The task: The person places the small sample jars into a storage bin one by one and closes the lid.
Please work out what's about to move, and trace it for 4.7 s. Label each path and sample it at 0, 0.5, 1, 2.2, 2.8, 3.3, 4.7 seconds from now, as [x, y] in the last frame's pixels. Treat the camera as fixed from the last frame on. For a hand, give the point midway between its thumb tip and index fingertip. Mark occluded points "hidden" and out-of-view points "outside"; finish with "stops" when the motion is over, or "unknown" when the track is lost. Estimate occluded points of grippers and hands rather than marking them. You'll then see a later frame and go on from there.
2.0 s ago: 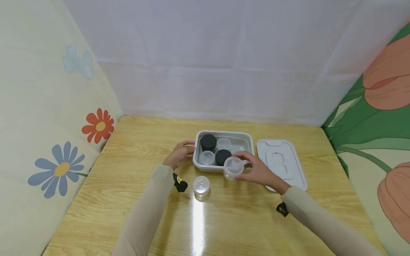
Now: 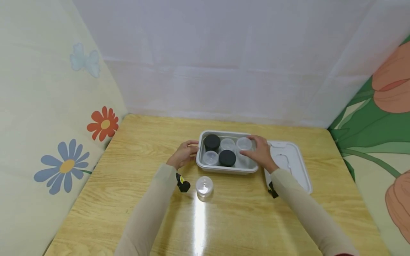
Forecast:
small clear plastic jar: [204, 187] [204, 187] [204, 187] [204, 187] [204, 187] [203, 186] [246, 153]
right hand: [237, 144] [237, 144] [236, 145] [207, 180] [198, 185] [194, 186] [238, 151]

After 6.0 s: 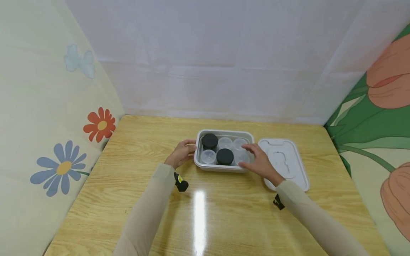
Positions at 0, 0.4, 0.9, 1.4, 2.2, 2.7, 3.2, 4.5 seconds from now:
left hand: [190, 145] [189, 145] [183, 149] [183, 165] [223, 186] [247, 185] [256, 186] [253, 189]
right hand: [233, 155] [236, 154] [247, 149] [259, 143] [281, 134] [285, 132] [286, 136] [287, 141]

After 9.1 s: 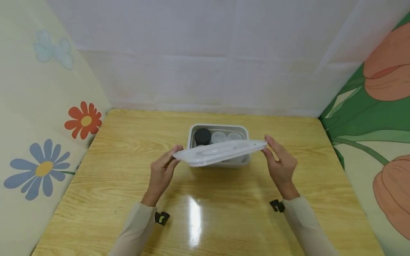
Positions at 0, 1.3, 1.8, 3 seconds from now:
white storage bin lid: [220, 152] [221, 142] [219, 144] hidden
left hand: [172, 152] [186, 159] [184, 159] unknown
right hand: [257, 144] [240, 122] [237, 126] unknown

